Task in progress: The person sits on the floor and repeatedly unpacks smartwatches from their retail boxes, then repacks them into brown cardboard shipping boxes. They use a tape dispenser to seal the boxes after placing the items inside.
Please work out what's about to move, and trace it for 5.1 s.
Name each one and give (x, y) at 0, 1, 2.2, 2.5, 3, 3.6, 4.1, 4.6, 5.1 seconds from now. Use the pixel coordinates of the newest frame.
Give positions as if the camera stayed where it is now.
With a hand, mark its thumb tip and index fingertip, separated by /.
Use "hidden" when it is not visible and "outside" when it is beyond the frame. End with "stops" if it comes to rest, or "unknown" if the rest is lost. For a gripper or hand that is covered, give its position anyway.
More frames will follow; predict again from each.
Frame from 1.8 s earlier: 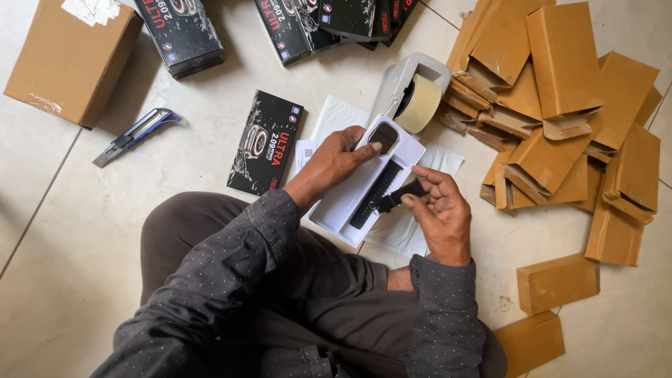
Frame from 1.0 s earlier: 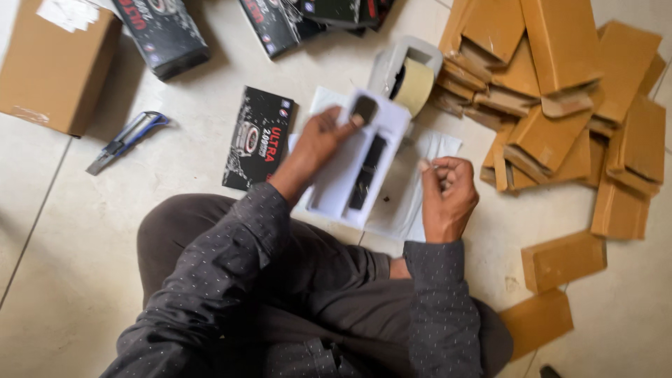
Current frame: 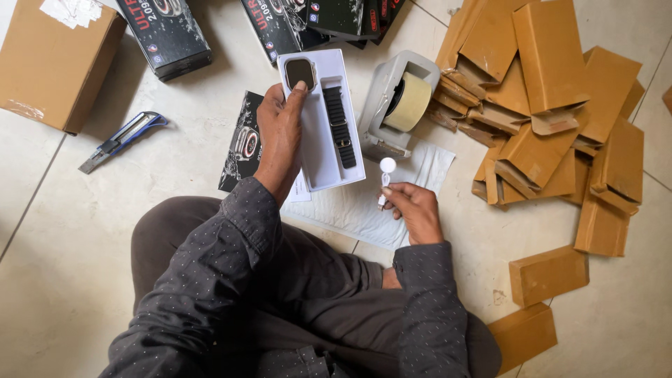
white box tray with smartwatch: (322, 120) (373, 170) (367, 160) (366, 160) (371, 165) (342, 117) (331, 107) (347, 123) (376, 175)
black watch strap with buckle: (337, 119) (386, 159) (379, 160) (378, 158) (382, 163) (356, 111) (344, 100) (362, 122) (393, 156)
white charging cable: (385, 181) (381, 179) (365, 180) (359, 173) (358, 184) (349, 145) (341, 136) (351, 155) hidden
white leaflet with QR codes: (299, 189) (299, 189) (299, 189) (299, 189) (299, 189) (299, 189) (348, 197) (396, 204) (395, 195)
left hand: (300, 85)/(303, 91) (360, 134)/(360, 144) (352, 127)/(354, 136) (351, 125)/(352, 134) (354, 131)/(354, 139) (311, 88)/(317, 95) (297, 80)/(304, 82) (321, 90)/(327, 93) (368, 138)/(365, 148)
right hand: (386, 190)/(383, 189) (374, 201)/(386, 198) (390, 185)/(394, 191) (356, 198)/(364, 187) (365, 198)/(366, 194) (392, 180)/(392, 171) (306, 180)/(312, 179) (429, 206)/(428, 201) (389, 201)/(390, 198)

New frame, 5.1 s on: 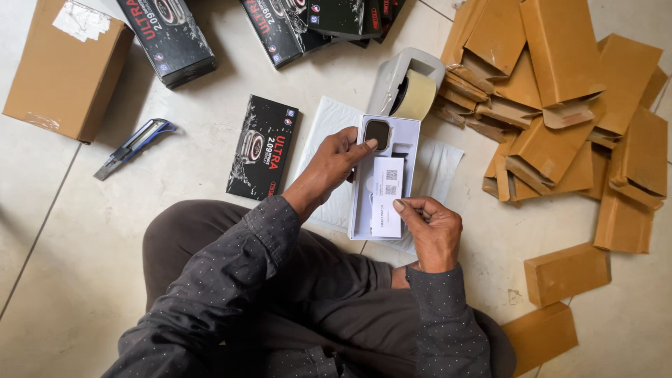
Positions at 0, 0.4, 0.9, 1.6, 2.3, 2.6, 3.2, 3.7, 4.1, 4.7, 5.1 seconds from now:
white box tray with smartwatch: (384, 177) (383, 178) (381, 178) (378, 179) (393, 170) (414, 164) (414, 173) (421, 157) (402, 175) (412, 183) hidden
black watch strap with buckle: (401, 159) (402, 162) (399, 178) (389, 185) (400, 181) (416, 179) (418, 178) (417, 172) (399, 181) hidden hidden
white leaflet with QR codes: (386, 196) (388, 195) (381, 193) (369, 195) (390, 186) (416, 178) (406, 193) (436, 147) hidden hidden hidden
black ULTRA watch box lid: (262, 148) (262, 148) (262, 148) (262, 148) (271, 145) (266, 140) (420, 150) (355, 92) (440, 144) (435, 157) (399, 171)
left hand: (375, 141)/(374, 151) (364, 129)/(377, 145) (364, 129)/(375, 146) (364, 128)/(373, 143) (300, 113)/(263, 93) (293, 156)/(247, 107) (416, 173)/(419, 105) (366, 87)/(353, 68) (438, 171)/(451, 120) (399, 202)/(466, 147) (374, 190)/(429, 162)
right hand: (398, 204)/(400, 200) (395, 203)/(397, 204) (389, 199)/(391, 206) (404, 186)/(403, 189) (415, 187)/(404, 186) (431, 183)/(419, 182) (426, 187)/(411, 182) (425, 183)/(414, 178) (403, 192)/(395, 186) (428, 188)/(420, 172) (412, 186)/(396, 171)

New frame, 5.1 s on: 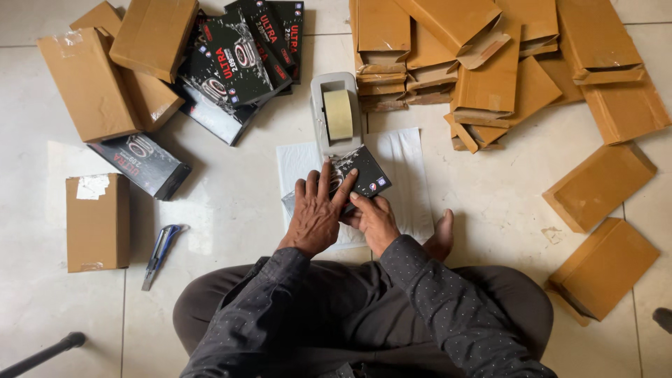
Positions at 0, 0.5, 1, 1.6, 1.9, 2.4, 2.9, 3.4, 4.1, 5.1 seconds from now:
black ULTRA watch box lid: (340, 186) (346, 210) (337, 205) (331, 209) (331, 211) (322, 202) (318, 217) (314, 229) stops
brown cardboard shipping box: (604, 270) (604, 270) (604, 270) (604, 270) (604, 270) (628, 270) (569, 241) (356, 323) (363, 367) (354, 377)
left hand: (332, 212)/(355, 166) (332, 224)/(372, 195) (332, 223)/(325, 185) (329, 230)/(320, 191) (321, 234)/(312, 209) (317, 232)/(310, 212) (304, 218)/(310, 208) (339, 312)/(336, 277) (358, 322)/(337, 284) (294, 305)/(326, 286)
right hand: (357, 192)/(343, 186) (380, 197)/(378, 198) (356, 217)/(358, 183) (354, 219)/(357, 189) (503, 169)/(529, 156) (562, 268)/(640, 296) (544, 263)/(635, 227) (428, 321)/(467, 295) (396, 261)/(403, 270) (405, 303)/(396, 256)

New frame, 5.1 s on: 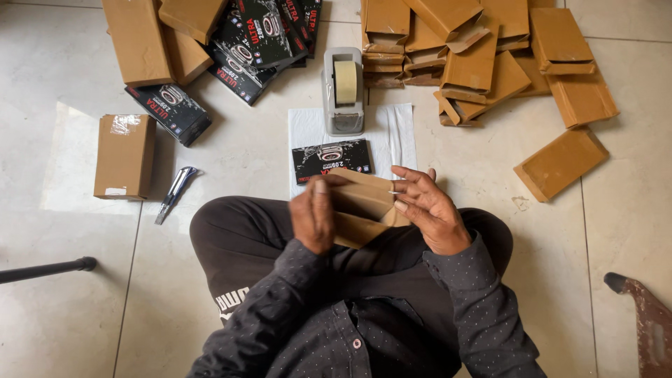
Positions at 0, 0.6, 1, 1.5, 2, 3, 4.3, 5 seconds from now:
black ULTRA watch box lid: (332, 161) (338, 157) (346, 140) (398, 148) (357, 168) hidden hidden hidden
brown cardboard shipping box: (362, 208) (316, 187) (296, 193) (290, 245) (293, 242) (339, 170) (342, 193) (328, 179)
left hand: (318, 181)/(341, 182) (284, 195)/(301, 187) (283, 191)/(300, 181) (308, 179)/(314, 179) (308, 170)/(312, 175) (326, 136)/(329, 141) (356, 176)/(346, 162) (343, 162)/(336, 161)
right hand: (400, 205)/(395, 172) (336, 173)/(321, 132) (350, 144)/(357, 132) (410, 167)/(414, 146) (362, 183)/(374, 149) (361, 161)/(381, 145) (368, 164)/(372, 166) (368, 138)/(372, 139)

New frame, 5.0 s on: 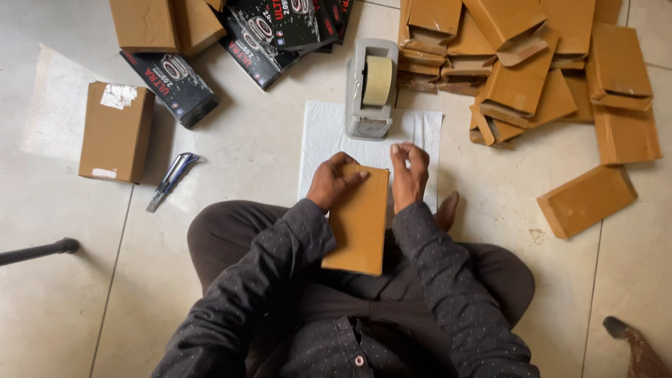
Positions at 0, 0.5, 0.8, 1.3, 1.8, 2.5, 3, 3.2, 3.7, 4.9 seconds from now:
brown cardboard shipping box: (358, 219) (364, 195) (362, 195) (360, 195) (361, 197) (321, 218) (306, 216) (348, 224) (377, 237) (385, 240)
strip of clear tape: hidden hidden hidden (368, 146) (365, 155) (370, 149) (387, 187) (407, 228) (399, 261) (385, 268)
left hand: (363, 177)/(355, 173) (370, 154)/(364, 148) (367, 154)/(362, 149) (364, 155)/(359, 149) (364, 157)/(359, 150) (330, 166)/(321, 159) (305, 187)/(289, 174) (355, 216)/(344, 202) (385, 242)/(358, 234) (374, 265)/(395, 231)
right hand: (394, 152)/(397, 151) (372, 115)/(377, 123) (378, 107)/(386, 121) (375, 143)/(376, 151) (374, 145)/(376, 154) (369, 148)/(369, 159) (391, 173)/(389, 179) (419, 208)/(413, 216) (408, 247)/(402, 259) (386, 253)/(387, 263)

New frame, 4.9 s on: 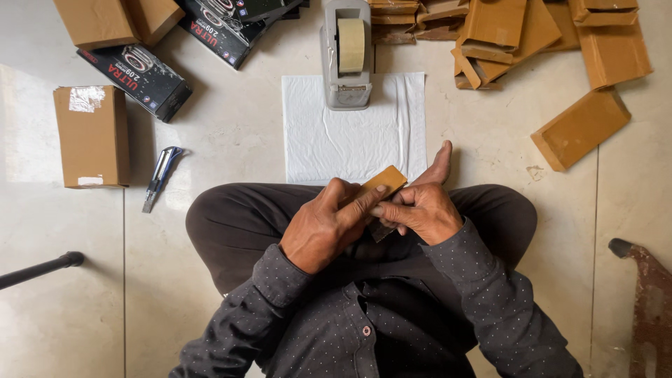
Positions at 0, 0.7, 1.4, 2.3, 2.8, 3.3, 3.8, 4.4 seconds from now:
brown cardboard shipping box: (376, 194) (367, 197) (335, 191) (333, 200) (337, 201) (354, 163) (356, 136) (345, 136)
strip of clear tape: (380, 224) (372, 213) hidden hidden hidden hidden hidden hidden
left hand: (367, 221)/(384, 182) (363, 233)/(380, 179) (329, 226)/(327, 159) (317, 177)/(306, 158) (336, 199)/(313, 155) (311, 132)/(304, 129) (320, 107)/(309, 105) (336, 118)/(314, 112)
right hand: (380, 208)/(382, 218) (379, 215)/(379, 211) (324, 193)/(360, 136) (360, 168)/(362, 186) (363, 167)/(363, 187) (401, 134)/(397, 128) (396, 107)/(396, 111) (346, 123)/(382, 111)

